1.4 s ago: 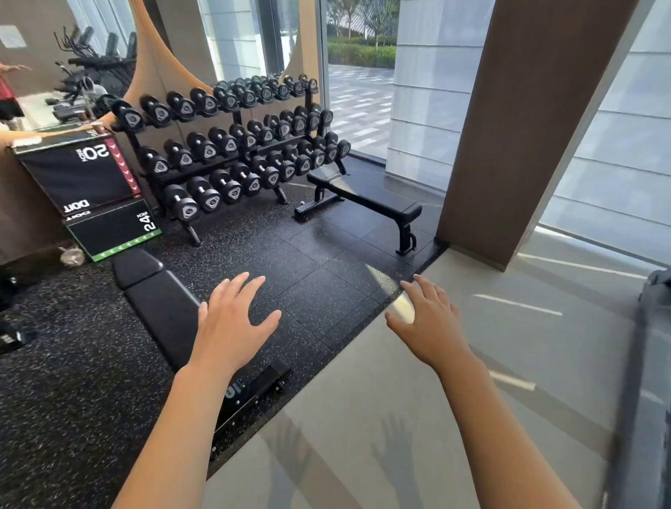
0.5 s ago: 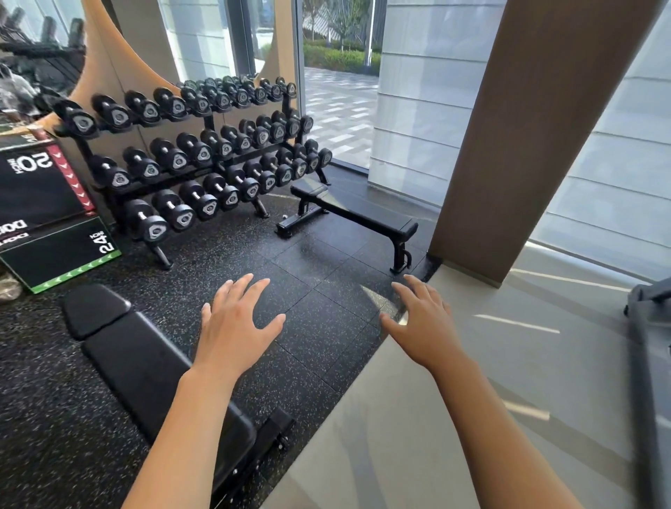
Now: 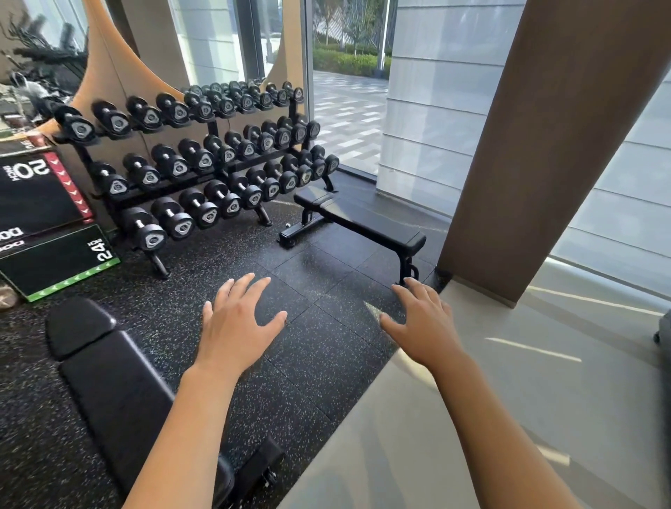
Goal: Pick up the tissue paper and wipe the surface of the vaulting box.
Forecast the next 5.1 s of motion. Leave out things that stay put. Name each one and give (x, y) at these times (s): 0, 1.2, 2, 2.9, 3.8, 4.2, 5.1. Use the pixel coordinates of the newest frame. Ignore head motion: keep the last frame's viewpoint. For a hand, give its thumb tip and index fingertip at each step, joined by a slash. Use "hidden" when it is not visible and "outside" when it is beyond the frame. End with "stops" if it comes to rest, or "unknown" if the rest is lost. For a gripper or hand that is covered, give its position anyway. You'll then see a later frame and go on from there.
left hand: (285, 309)/(267, 276) (299, 208)/(284, 191) (242, 183)/(228, 173) (199, 171)/(181, 165) (113, 164)/(94, 160) (106, 150)/(88, 146) (27, 140)/(10, 137)
right hand: (381, 313)/(394, 283) (351, 210)/(359, 199) (287, 181)/(291, 173) (235, 166)/(235, 161) (154, 160)/(155, 156) (139, 147)/(139, 143) (61, 140)/(63, 137)

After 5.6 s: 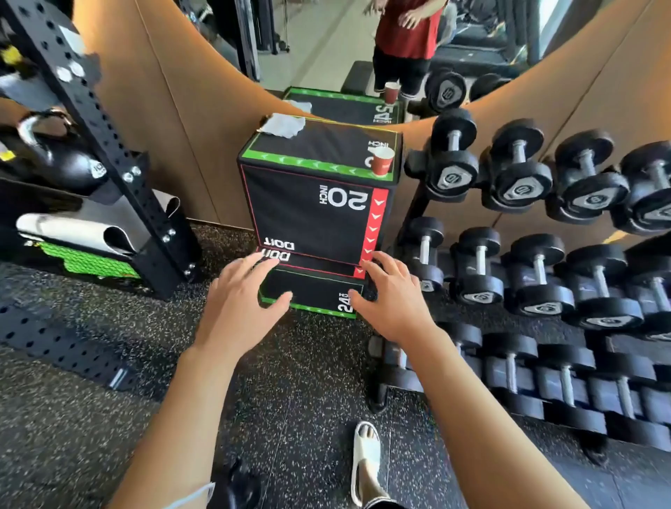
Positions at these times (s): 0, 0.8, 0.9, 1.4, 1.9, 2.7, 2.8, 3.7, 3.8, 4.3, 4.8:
white tissue paper: (282, 126) (282, 126) (282, 126) (282, 126) (282, 126) (282, 126) (278, 124) (290, 148) (293, 151) (293, 161) (298, 165)
left hand: (287, 292)/(274, 259) (294, 183)/(281, 163) (284, 173)/(272, 155) (234, 137)/(228, 124) (238, 125)/(233, 113) (258, 112)/(254, 103) (258, 113)/(255, 103) (266, 134)/(269, 125) (271, 140)/(275, 132) (274, 152)/(276, 143) (273, 147)/(275, 139)
right hand: (351, 290)/(362, 262) (332, 191)/(334, 176) (320, 187)/(323, 173) (271, 154)/(280, 144) (275, 136)/(282, 128) (281, 117)/(283, 111) (278, 118)/(279, 111) (283, 141)/(284, 137) (284, 145)/(286, 142) (279, 152)/(281, 140) (288, 151)/(295, 149)

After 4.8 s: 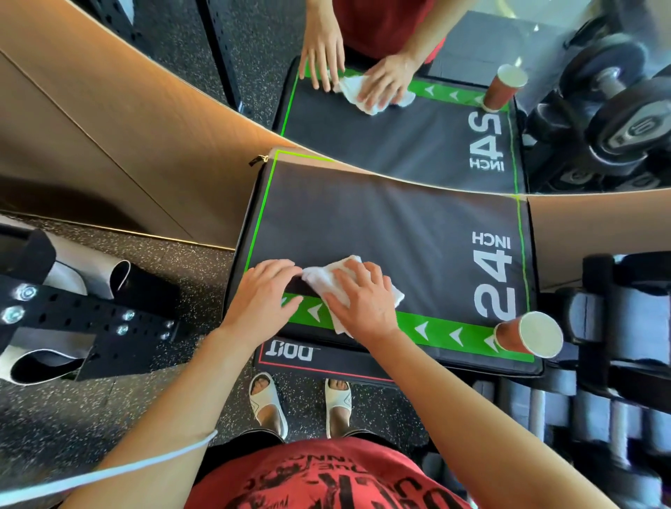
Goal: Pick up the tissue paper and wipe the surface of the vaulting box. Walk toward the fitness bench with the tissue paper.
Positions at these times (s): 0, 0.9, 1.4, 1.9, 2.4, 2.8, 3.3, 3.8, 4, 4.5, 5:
white tissue paper: (340, 285) (343, 275) (322, 258) (226, 310) (79, 480) outside outside outside outside outside outside
left hand: (298, 296)/(299, 269) (319, 287)/(319, 264) (293, 285)/(285, 263) (182, 373)/(166, 352) outside outside outside outside outside unknown
right hand: (328, 292)/(338, 277) (348, 281)/(360, 272) (328, 265)/(338, 252) (226, 328)/(232, 308) outside/(57, 502) outside outside outside outside unknown

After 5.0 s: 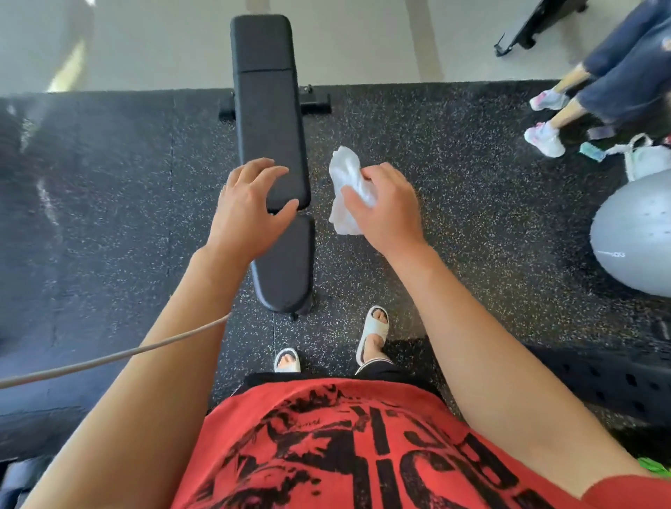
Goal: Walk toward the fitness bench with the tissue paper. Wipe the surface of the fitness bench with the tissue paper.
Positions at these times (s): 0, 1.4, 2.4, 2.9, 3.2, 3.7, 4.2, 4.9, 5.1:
white tissue paper: (348, 189) (277, 53) (222, 112) (247, 185) (274, 233) (267, 267) (267, 291) (293, 298) (266, 302)
left hand: (293, 202)/(283, 170) (239, 72)/(219, 53) (222, 151)/(195, 159) (269, 239)/(242, 252) (297, 284)/(271, 295) (291, 304)/(268, 314) (296, 302)/(279, 310) (308, 297)/(291, 307) (309, 297)/(291, 309)
right hand: (350, 189)/(364, 189) (278, 53)/(287, 45) (225, 108)/(219, 102) (250, 182)/(242, 177) (277, 231)/(269, 225) (270, 267)/(256, 263) (269, 290)/(261, 287) (300, 293)/(295, 291) (271, 296)/(268, 293)

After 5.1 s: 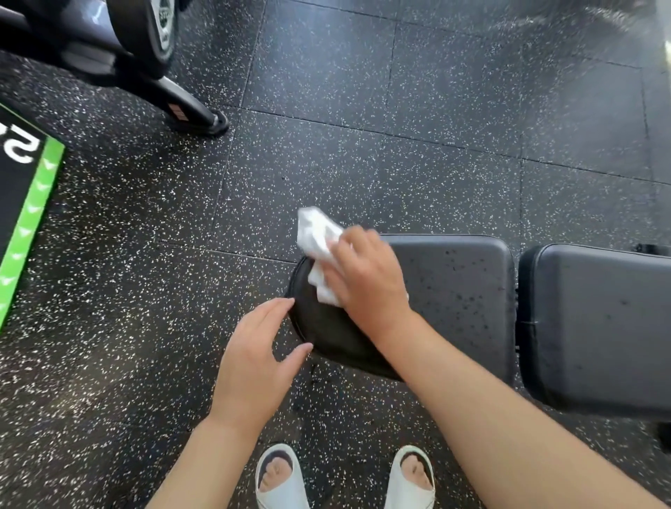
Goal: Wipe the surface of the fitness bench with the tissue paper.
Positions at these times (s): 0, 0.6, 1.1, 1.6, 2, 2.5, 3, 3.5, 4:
white tissue paper: (321, 249) (319, 272) (336, 297) (305, 305) (321, 231) (338, 291) (345, 306) (404, 229) (372, 230)
left hand: (307, 351)/(292, 302) (307, 350)/(290, 313) (309, 354)/(292, 316) (308, 360)/(294, 322) (312, 362)/(301, 326) (306, 338)/(307, 305) (312, 298)/(318, 270) (347, 292)/(340, 255) (350, 296)/(335, 262)
right hand: (333, 264)/(340, 258) (334, 281)/(337, 270) (352, 309)/(354, 297) (309, 316)/(318, 305) (329, 236)/(338, 229) (351, 300)/(349, 289) (355, 322)/(361, 311) (420, 232)/(429, 237) (384, 236)/(389, 235)

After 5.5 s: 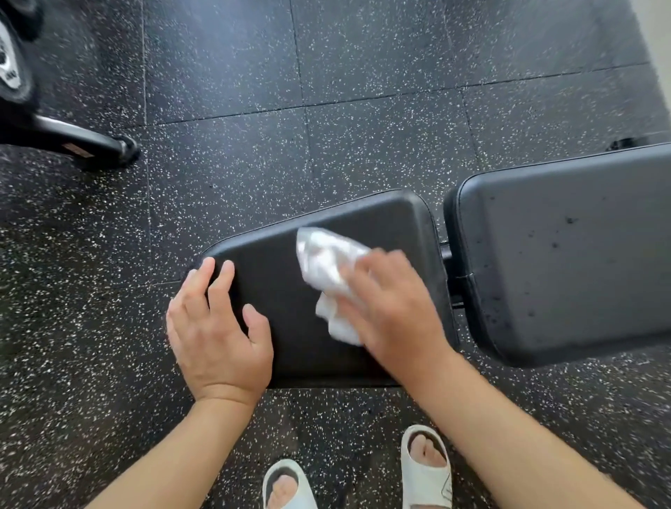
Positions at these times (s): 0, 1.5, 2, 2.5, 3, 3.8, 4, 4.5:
white tissue paper: (330, 275) (359, 179) (366, 221) (237, 226) (209, 237) (247, 227) (270, 219) (266, 222)
left hand: (244, 308)/(221, 268) (243, 308)/(219, 270) (246, 308)/(220, 268) (246, 308)/(228, 273) (237, 304)/(226, 274) (271, 291)/(228, 276) (271, 294)/(226, 281) (272, 291)/(229, 274)
right hand: (349, 289)/(351, 267) (367, 177)/(377, 177) (378, 231)/(383, 215) (246, 223)/(268, 229) (216, 220)/(240, 233) (249, 205)/(264, 214) (268, 202)/(288, 213) (260, 199)/(281, 211)

